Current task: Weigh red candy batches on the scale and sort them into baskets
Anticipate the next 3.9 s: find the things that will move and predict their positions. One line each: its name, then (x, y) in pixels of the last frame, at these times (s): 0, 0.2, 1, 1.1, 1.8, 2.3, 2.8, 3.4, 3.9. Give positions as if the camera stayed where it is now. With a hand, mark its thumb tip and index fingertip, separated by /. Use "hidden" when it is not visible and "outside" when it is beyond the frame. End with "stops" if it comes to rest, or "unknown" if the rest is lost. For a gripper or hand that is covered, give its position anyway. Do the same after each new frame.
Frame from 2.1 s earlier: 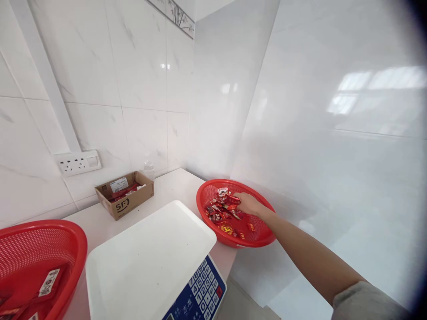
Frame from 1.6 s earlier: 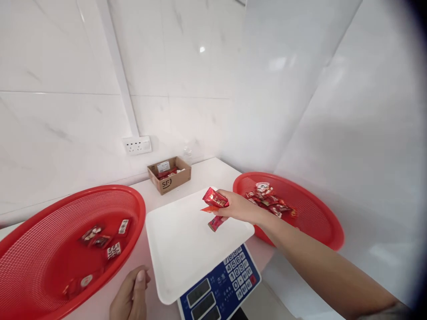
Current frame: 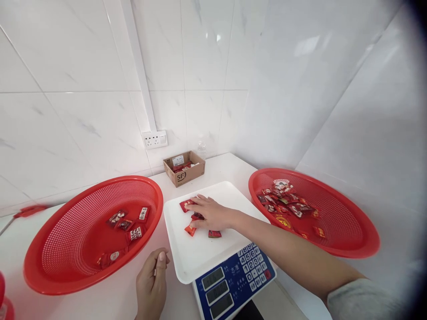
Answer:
handful of small red candies: (196, 216) (197, 219) (197, 217) (197, 217) (197, 217) (197, 217) (197, 217) (197, 217) (203, 222)
large red packet with yellow circle: (283, 221) (283, 221) hidden hidden (279, 189) (224, 203) (211, 211) stops
left hand: (164, 254)/(169, 257) (164, 255)/(169, 257) (163, 256)/(170, 258) (164, 256)/(170, 258) (165, 257)/(170, 260) (165, 256)/(170, 260) (165, 254)/(170, 257) (152, 252)/(156, 251) (201, 236)/(195, 209)
right hand: (190, 227)/(184, 208) (197, 233)/(189, 218) unknown

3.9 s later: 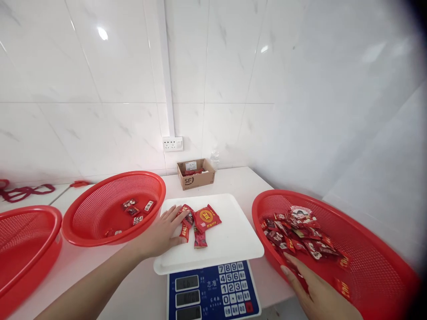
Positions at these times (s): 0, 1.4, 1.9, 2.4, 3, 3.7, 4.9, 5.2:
handful of small red candies: (187, 222) (196, 226) (204, 226) (197, 240) (197, 232) (197, 231) (201, 232) (205, 236)
large red packet with yellow circle: (207, 217) (205, 207) (201, 205) (186, 210) (177, 211) (178, 212) (177, 217) (177, 217)
pink candy with gold ends: (200, 237) (213, 226) (220, 227) (217, 226) (217, 226) (220, 225) (213, 221) (209, 221)
left hand: (185, 236)/(189, 210) (208, 228)/(210, 208) (221, 229)/(217, 217) (206, 246)/(209, 216) (194, 234)/(195, 213) (189, 238)/(191, 215) (193, 249)/(205, 226) (204, 261)/(212, 227)
right hand: (286, 268)/(284, 257) (285, 271)/(283, 256) (286, 269)/(284, 256) (285, 268)/(284, 256) (246, 250)/(240, 234) (224, 226)/(218, 218) (214, 226)/(209, 215) (215, 226)/(210, 215)

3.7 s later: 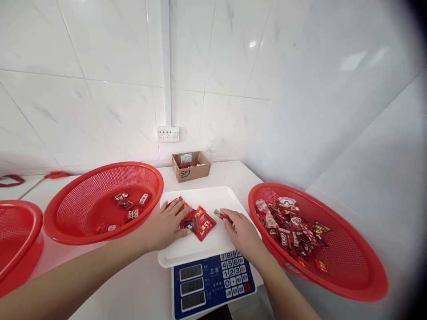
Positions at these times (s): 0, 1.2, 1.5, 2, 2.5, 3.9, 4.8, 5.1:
handful of small red candies: (198, 223) (202, 224) (207, 228) (206, 224) (207, 226) (200, 229) (202, 227) (198, 229)
large red packet with yellow circle: (179, 205) (179, 210) (179, 210) (179, 210) (181, 209) (183, 213) stops
pink candy with gold ends: (222, 216) (214, 212) (212, 213) (209, 207) hidden (216, 217) (215, 206) (207, 208)
left hand: (192, 230)/(192, 208) (197, 241)/(207, 218) (209, 252)/(214, 218) (216, 240)/(210, 212) (220, 221)/(217, 213) (213, 200)/(214, 195) (143, 220)/(142, 214) (119, 234)/(116, 222)
right hand: (226, 218)/(219, 210) (215, 218)/(210, 207) (219, 217)/(212, 207) (220, 225)/(212, 211) (217, 232)/(208, 220) (221, 220)/(217, 221) (222, 211)/(219, 214) (201, 225)/(201, 209)

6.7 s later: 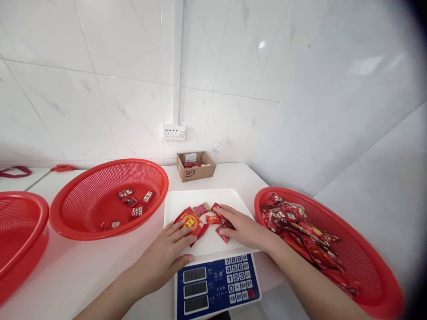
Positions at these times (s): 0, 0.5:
handful of small red candies: (216, 221) (207, 219)
large red packet with yellow circle: (190, 224) (198, 230)
left hand: (192, 257)/(198, 240) (202, 273)/(207, 249)
right hand: (220, 231)/(213, 208) (213, 217)/(200, 207)

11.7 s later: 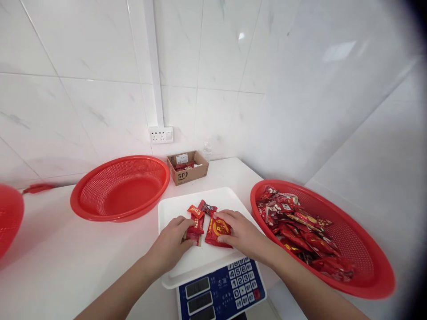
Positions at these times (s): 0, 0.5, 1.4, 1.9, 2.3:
handful of small red candies: (198, 220) (201, 217) (201, 219) (204, 218) (202, 212)
pink candy with gold ends: (193, 238) (188, 238) (212, 218) stops
left hand: (192, 238)/(198, 227) (187, 240)/(193, 220) (195, 217)/(203, 209) (203, 232)/(208, 219) (197, 217)/(201, 210)

